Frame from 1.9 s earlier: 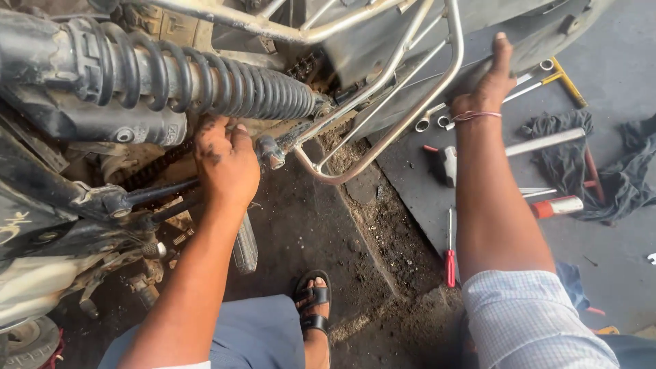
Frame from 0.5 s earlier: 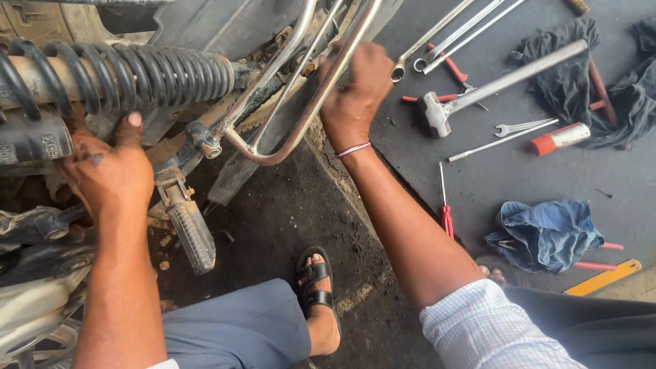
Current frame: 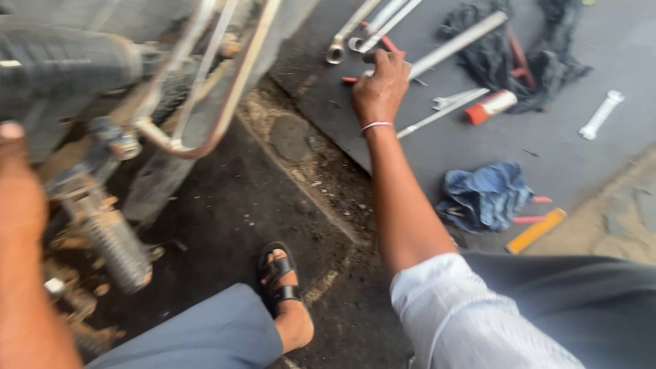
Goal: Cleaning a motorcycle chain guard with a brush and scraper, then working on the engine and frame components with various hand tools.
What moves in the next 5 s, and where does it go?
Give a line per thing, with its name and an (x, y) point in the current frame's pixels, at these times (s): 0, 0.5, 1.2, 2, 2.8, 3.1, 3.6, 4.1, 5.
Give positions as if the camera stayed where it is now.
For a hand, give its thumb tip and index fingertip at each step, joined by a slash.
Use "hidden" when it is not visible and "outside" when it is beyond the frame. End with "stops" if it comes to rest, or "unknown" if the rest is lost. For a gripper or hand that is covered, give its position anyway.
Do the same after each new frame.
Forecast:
steel sledge hammer: (430, 59) (404, 54) (436, 142) (449, 152) (465, 157) (473, 160) (473, 160) (473, 160) (419, 205)
yellow T-handle socket wrench: outside outside outside outside outside outside (449, 60) (377, 169) (298, 93)
right hand: (360, 72)/(366, 51) (366, 79)/(361, 76) (402, 145)/(403, 131) (403, 84)/(409, 78) (379, 37)/(386, 30) (404, 22)/(422, 17) (380, 114)/(390, 106) (310, 170)/(313, 158) (450, 160)/(463, 140)

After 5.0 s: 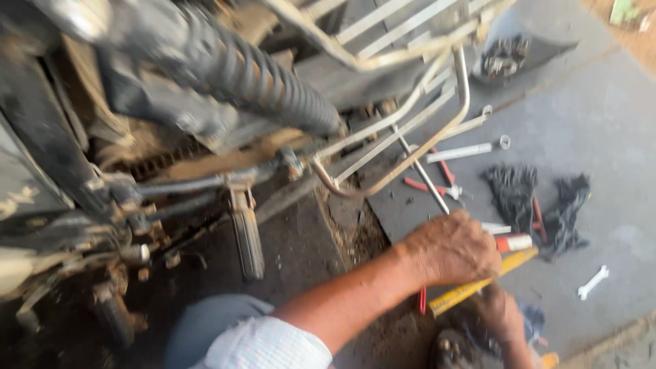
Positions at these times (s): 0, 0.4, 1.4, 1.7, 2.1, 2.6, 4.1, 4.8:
steel sledge hammer: (463, 321) (440, 329) hidden hidden (515, 323) (545, 335) (533, 323) (544, 311)
yellow T-handle socket wrench: (443, 205) (435, 195) (440, 183) (449, 207) (437, 196) (434, 199) (428, 198) (437, 225)
left hand: (481, 255)/(472, 255) (481, 241)/(470, 240) (475, 234)/(468, 235) (501, 243)/(487, 244) (507, 244)/(491, 241) (504, 254)/(479, 243) (496, 248)/(486, 246) (506, 287)/(496, 276)
right hand: (469, 295)/(481, 283) (457, 272)/(455, 277) unknown

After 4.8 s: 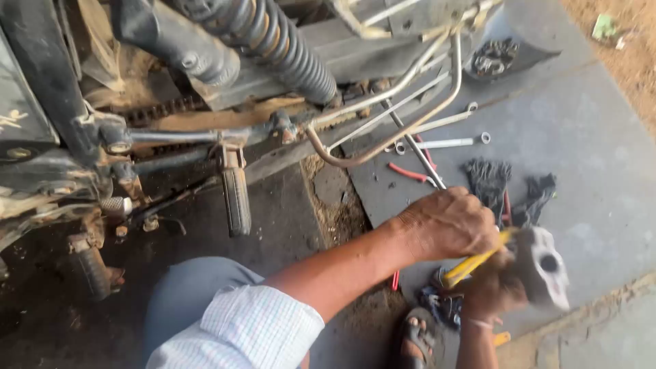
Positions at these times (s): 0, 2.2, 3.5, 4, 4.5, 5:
steel sledge hammer: (523, 272) (430, 225) stops
yellow T-handle socket wrench: (439, 182) (444, 190) (413, 174) (411, 167) (411, 174) (411, 177)
left hand: (496, 245)/(487, 236) (449, 176)/(446, 175) (421, 153)/(426, 163) (421, 143)/(420, 149) (419, 143)/(419, 150) (415, 146)/(420, 153)
right hand: (504, 250)/(519, 242) (486, 260)/(478, 249) (478, 234)/(478, 218) (424, 251)/(424, 266) (463, 231)/(421, 248) (469, 230)/(426, 236)

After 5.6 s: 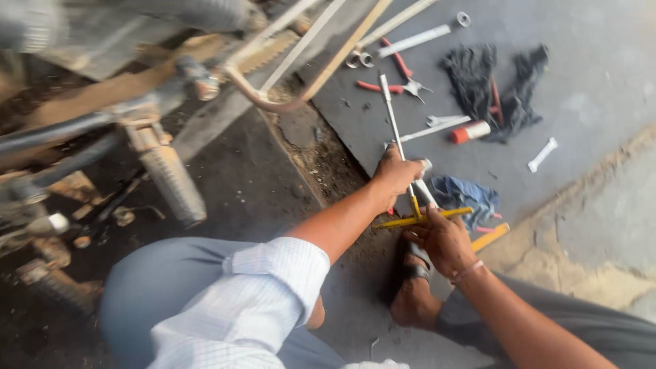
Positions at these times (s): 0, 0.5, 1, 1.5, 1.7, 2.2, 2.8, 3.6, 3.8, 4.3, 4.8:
yellow T-handle socket wrench: (403, 164) (423, 182) (445, 184) (435, 174) (431, 170) stops
grey lower chain guard half: (261, 82) (261, 82) (261, 82) (261, 82) (261, 82) (257, 63) (263, 63) (263, 42) (264, 42) (264, 51) (263, 62)
grey upper chain guard half: outside outside outside outside outside (80, 2) outside outside outside outside (110, 4)
left hand: (423, 162)/(412, 155) (423, 205)/(423, 187) (324, 227)/(322, 180) outside outside outside outside outside outside outside outside
right hand: (431, 203)/(416, 207) (450, 214)/(449, 218) (442, 164)/(452, 160) (383, 52)/(361, 59) outside/(336, 5) outside outside/(299, 7) outside outside (322, 6)/(334, 33) (318, 3)/(353, 34)

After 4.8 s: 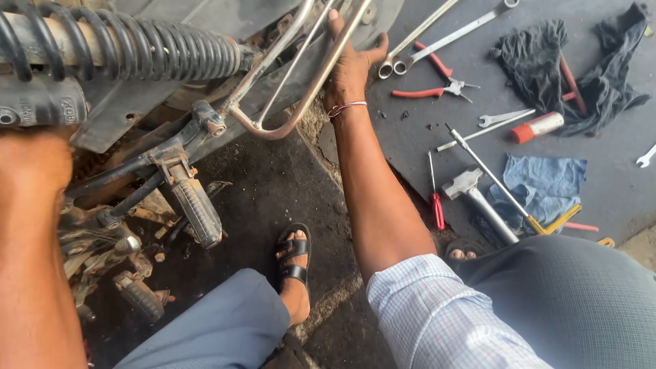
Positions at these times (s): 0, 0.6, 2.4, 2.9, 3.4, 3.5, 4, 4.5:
grey lower chain guard half: (292, 87) (302, 80) (308, 41) (287, 53) (298, 50) (296, 43) (302, 48) (299, 57)
grey upper chain guard half: (169, 72) (168, 55) hidden (161, 38) (160, 30) (162, 20) (155, 46) (153, 27)
left hand: (72, 111)/(50, 103) (102, 118)/(33, 117) unknown
right hand: (332, 23)/(384, 40) (326, 34)/(383, 47) outside outside outside outside outside outside

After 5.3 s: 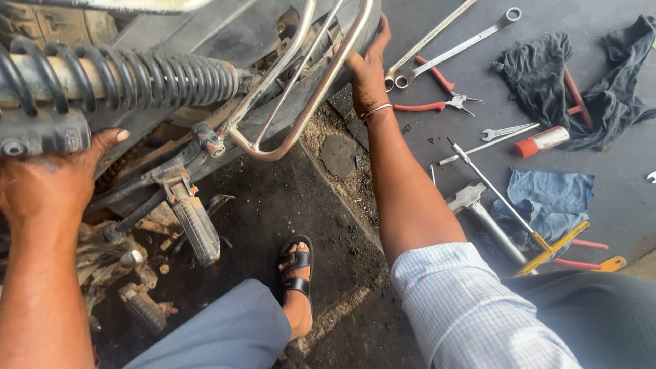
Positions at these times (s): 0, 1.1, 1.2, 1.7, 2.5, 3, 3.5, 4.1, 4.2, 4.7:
grey lower chain guard half: (297, 103) (293, 121) (293, 126) (285, 137) (278, 128) (297, 110) (313, 98) (270, 126) (275, 139) (292, 134)
grey upper chain guard half: (169, 82) (160, 91) (160, 89) (164, 96) (103, 128) stops
black motorcycle side stand: (171, 228) (171, 228) (171, 228) (171, 228) (171, 228) (171, 228) (184, 240) (171, 266) (170, 268) (158, 282)
left hand: (114, 151)/(59, 139) (110, 144)/(63, 143) (103, 142)/(61, 157) (120, 144)/(67, 132) (197, 265)/(193, 261) (221, 213)/(186, 190) (261, 255)/(248, 244) (206, 248)/(201, 250) (169, 242)/(182, 227) (193, 199)/(190, 209)
right hand: (339, 53)/(379, 11) (326, 91)/(337, 90) (329, 87)/(340, 88) (336, 79)/(334, 77) (332, 77)/(330, 81) (351, 51)/(346, 44) (362, 35)/(346, 28) (331, 71)/(337, 62) (333, 76)/(336, 63) (336, 82)/(352, 73)

